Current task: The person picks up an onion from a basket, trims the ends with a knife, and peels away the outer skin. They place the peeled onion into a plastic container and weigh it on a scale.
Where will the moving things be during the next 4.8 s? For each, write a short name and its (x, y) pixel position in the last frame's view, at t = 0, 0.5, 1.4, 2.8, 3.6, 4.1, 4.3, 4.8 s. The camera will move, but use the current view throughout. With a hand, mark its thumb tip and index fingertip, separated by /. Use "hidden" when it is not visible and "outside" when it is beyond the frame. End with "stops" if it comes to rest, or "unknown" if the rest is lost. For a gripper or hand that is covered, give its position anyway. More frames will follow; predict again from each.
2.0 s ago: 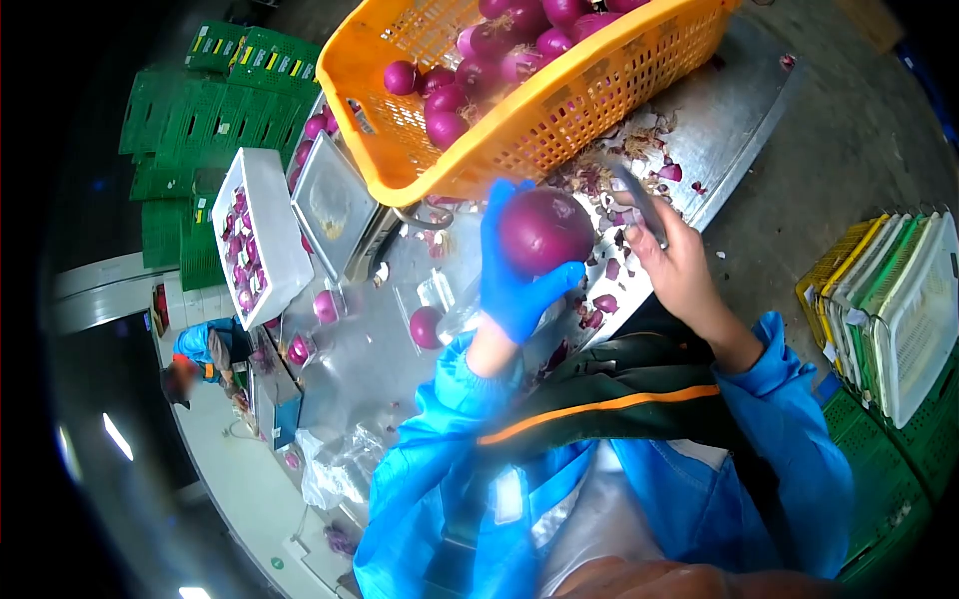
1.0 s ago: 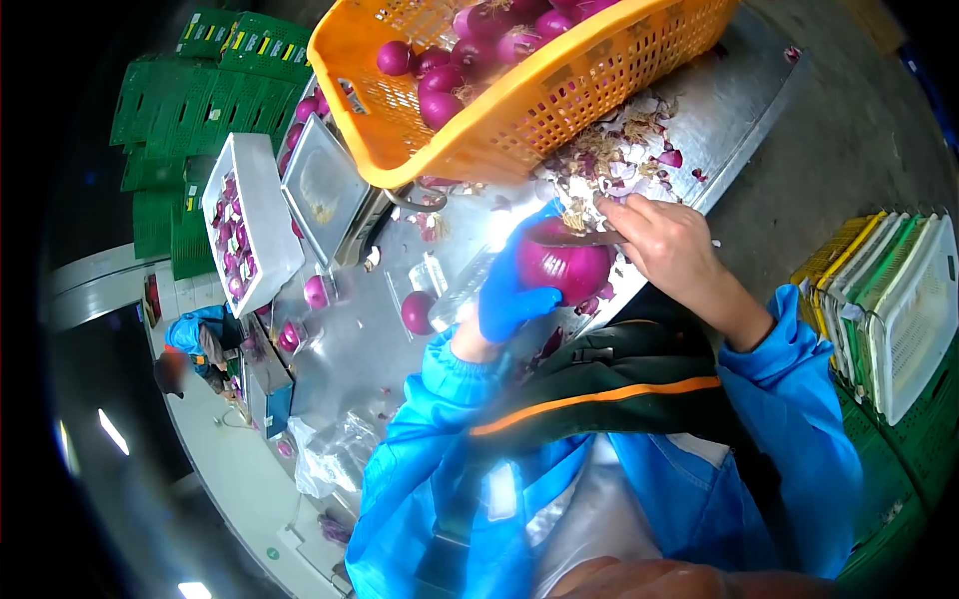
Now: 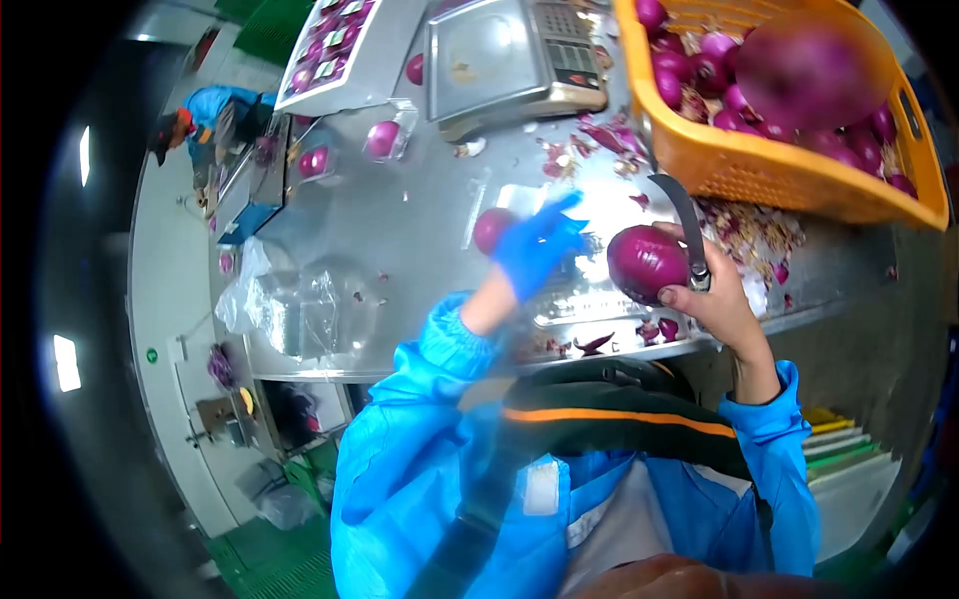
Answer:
curved knife: (689, 228) (486, 169) (522, 157) (698, 311) (759, 294) (811, 229) (783, 252) (809, 274)
red onion: (647, 264) (476, 187) (335, 200) (311, 200) stops
red onion: (494, 231) (518, 236) (355, 210) (324, 182) stops
clear plastic tray: (506, 214) (506, 214) (349, 208) (321, 193) stops
red onion: hidden hidden hidden (759, 55) (781, 45) (812, 208) (777, 257) (768, 276)
left hand: (574, 230)/(576, 197) (523, 263)/(520, 232) (366, 230)/(371, 228) (632, 51)/(641, 12) (797, 62)/(780, 35) (830, 211)/(814, 168) (794, 269)/(785, 213) (752, 324)/(759, 227)
right hand: (659, 293)/(662, 223) (499, 201)/(509, 170) (512, 186)/(517, 182) (685, 323)/(684, 317) (755, 294)/(755, 293) (823, 261)/(841, 229) (803, 277)/(817, 243) (785, 307)/(786, 260)

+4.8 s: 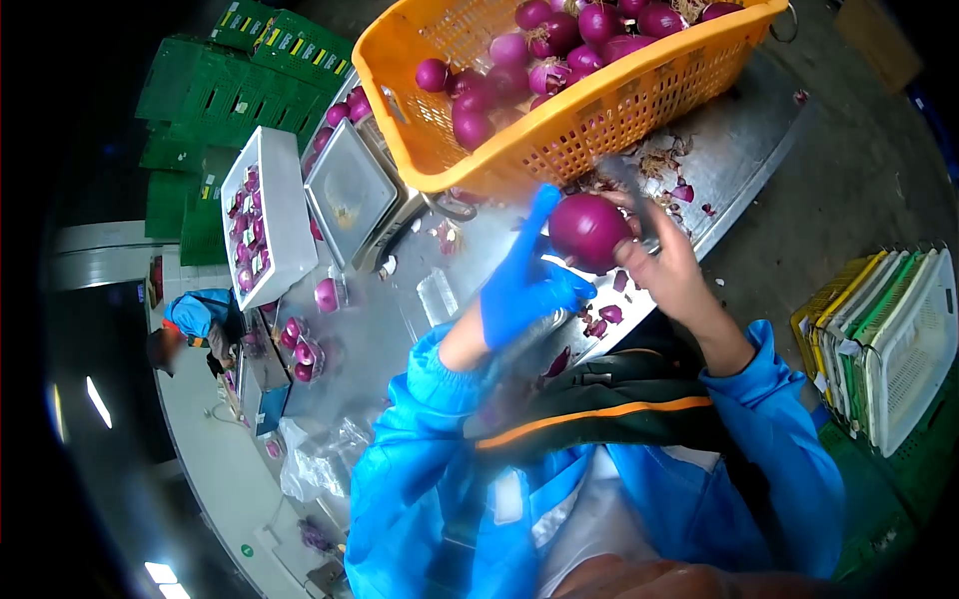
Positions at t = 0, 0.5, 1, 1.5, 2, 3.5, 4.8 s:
curved knife: (634, 195) (572, 265) (587, 232) (533, 294) (581, 249) (583, 181) (598, 237)
red onion: (589, 232) (555, 272) (548, 272) (445, 304) (415, 297) hidden (418, 288)
dark red onion: hidden hidden hidden hidden hidden (546, 181) (550, 241)
left hand: (576, 292)/(556, 198) (576, 307)/(539, 230) (577, 312)/(536, 230) (483, 318)/(429, 273) (417, 289)/(391, 272) (522, 196)/(551, 138) (592, 275)/(522, 200)
right hand: (618, 247)/(611, 199) (611, 265)/(595, 241) (584, 267)/(584, 230) (525, 307)/(534, 303) (573, 259)/(588, 256) (629, 186)/(608, 147) (627, 261)/(625, 228)

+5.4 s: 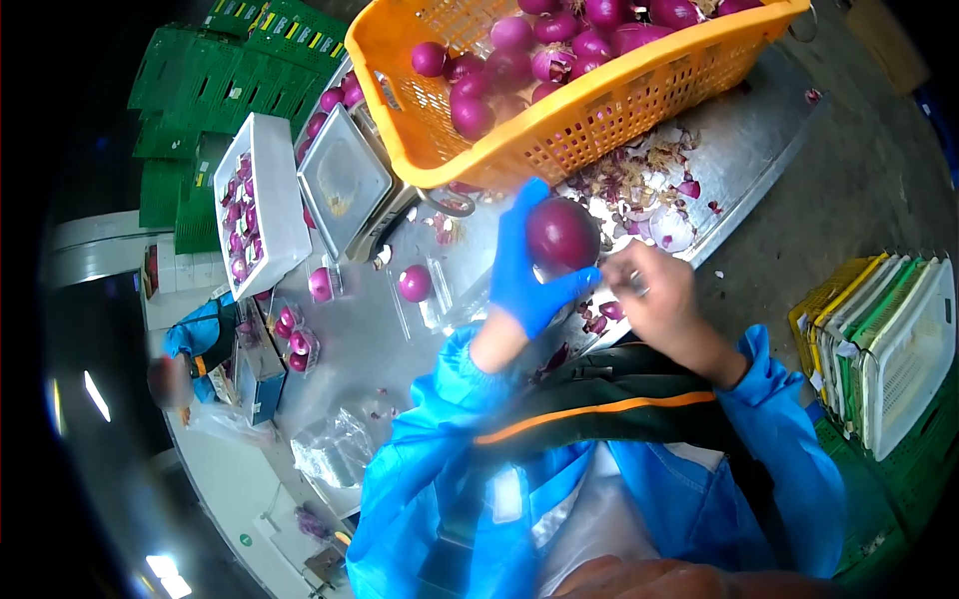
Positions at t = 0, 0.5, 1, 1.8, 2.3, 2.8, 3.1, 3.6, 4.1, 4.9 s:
curved knife: (631, 276) (639, 224) (593, 255) (594, 260) (601, 226) (628, 216) (640, 239) (583, 245) (539, 245) (522, 229)
red onion: (414, 283) (414, 283) (414, 283) (414, 283) (414, 283) (414, 283) (414, 283) (414, 283) (414, 283) (332, 338)
dark red onion: (560, 237) (585, 249) (572, 269) (562, 261) (568, 297) (564, 256) (550, 258) (401, 319) (440, 311) (348, 349)
clear plastic tray: (421, 298) (421, 298) (421, 298) (421, 298) (421, 298) (421, 298) (421, 298) (421, 298) (432, 295) (349, 340)
left hand: (598, 275)/(534, 190) (582, 277)/(567, 216) (578, 283)/(560, 229) (549, 267)/(557, 225) (531, 275)/(587, 244) (581, 284)/(552, 217) (566, 284)/(533, 220) (421, 324)/(392, 298) (433, 322)/(411, 313) (342, 365)/(341, 362)
right hand: (611, 278)/(613, 261) (618, 252)/(606, 223) (629, 252)/(615, 228) (627, 254)/(609, 225) (629, 240)/(617, 213) (599, 262)/(600, 251) (637, 251)/(640, 226) (578, 272)/(583, 268) (524, 273)/(529, 269) (506, 260)/(512, 257)

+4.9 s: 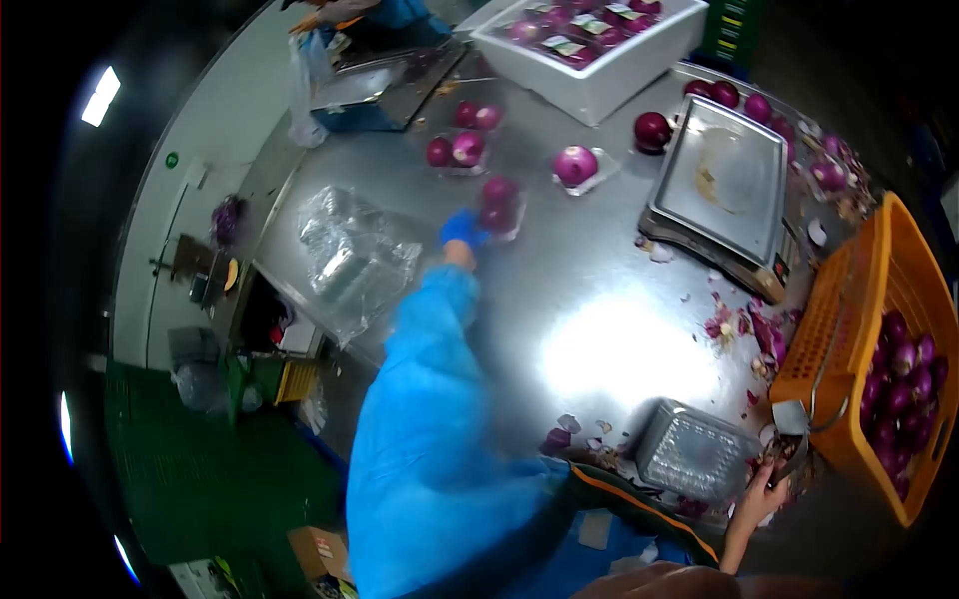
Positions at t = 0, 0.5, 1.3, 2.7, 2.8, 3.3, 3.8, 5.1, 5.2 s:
curved knife: (791, 460) (800, 462) (790, 481) hidden hidden hidden (715, 521) (775, 486) (788, 485)
red onion: (499, 192) (510, 154) stops
dark red onion: (496, 219) (487, 178) stops
clear plastic tray: (501, 210) (503, 173) stops
clear plastic tray: (695, 452) (704, 456) (676, 315) (619, 315) stops
left hand: (469, 216)/(469, 210) (691, 490)/(722, 466) (696, 393)/(678, 382) (529, 494)/(534, 479) (521, 504)/(524, 489) (492, 486)/(498, 469) (545, 471)/(557, 460) (893, 443)/(915, 437) (875, 471)/(903, 473)
right hand: (769, 459)/(766, 457) (777, 459)/(774, 456) (779, 485)/(787, 479) (565, 517)/(558, 501) (556, 527)/(554, 510) (520, 528)/(526, 511) (685, 525)/(678, 525) (766, 509)/(773, 498) (779, 508)/(785, 498)

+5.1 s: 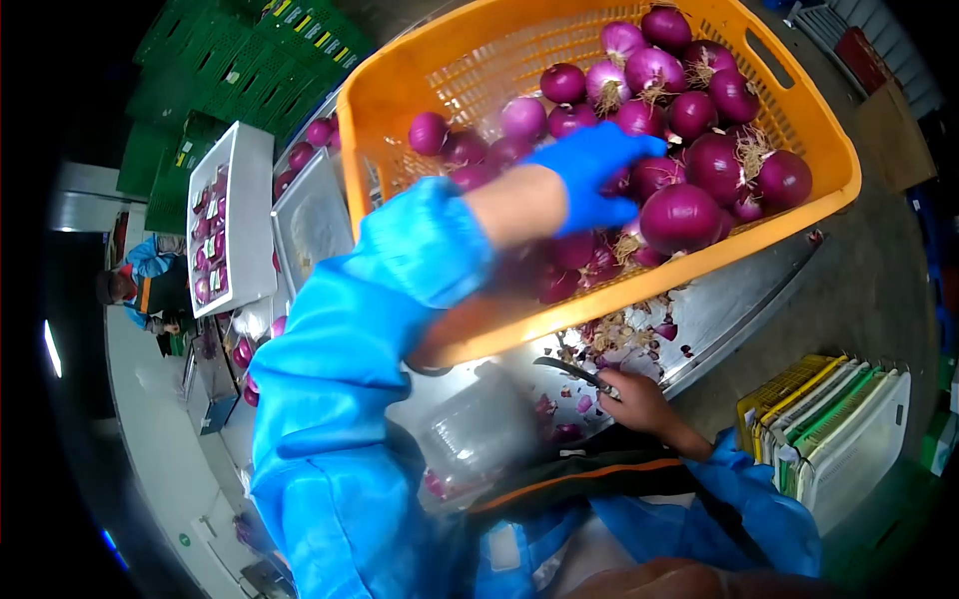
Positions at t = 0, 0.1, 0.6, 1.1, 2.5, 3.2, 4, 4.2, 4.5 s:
curved knife: (581, 374) (590, 362) (655, 369) (603, 474) (619, 416) (568, 453) (589, 408) (571, 437) (569, 424)
large red onion: (680, 217) (688, 222) (655, 167) (551, 473) (537, 465) (535, 458) (545, 450) (536, 450) (542, 444)
left hand: (621, 211)/(658, 150) (661, 249)/(720, 189) (662, 228)/(677, 120) (573, 491)/(537, 398) (517, 489)/(526, 390) (524, 473)/(547, 411) (520, 474)/(536, 406) (545, 477)/(510, 390) (563, 474)/(508, 393)
right hand: (601, 397)/(600, 380) (611, 385)/(610, 370) (643, 388)/(636, 374) (659, 416)/(626, 393) (621, 417)/(615, 394) (601, 448)/(595, 437) (592, 436)/(568, 420) (590, 447)/(593, 429) (594, 432)/(595, 412)

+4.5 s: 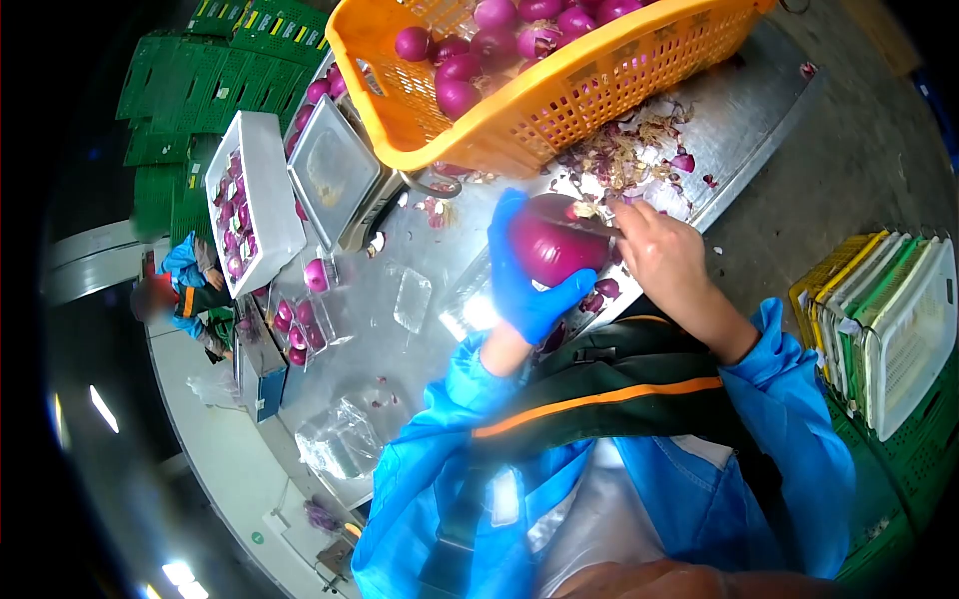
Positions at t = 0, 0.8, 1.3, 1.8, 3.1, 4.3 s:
curved knife: (587, 226) (612, 251) (591, 235) (587, 214) (507, 215) (577, 203)
large red onion: (559, 241) (548, 246) (529, 262) (508, 268) (373, 307) (305, 329)
clear plastic tray: (409, 298) (409, 298) (409, 298) (409, 298) (378, 298) (309, 328)
left hand: (592, 279)/(515, 201) (513, 233)/(551, 214) (475, 250)/(525, 226) (505, 290)/(519, 247) (392, 314)/(363, 301) (516, 330)/(517, 300)
right hand: (621, 239)/(612, 208) (582, 266)/(588, 237) (581, 256)/(575, 233) (575, 220)/(572, 239) (501, 245)/(511, 253) (547, 205)/(572, 173)

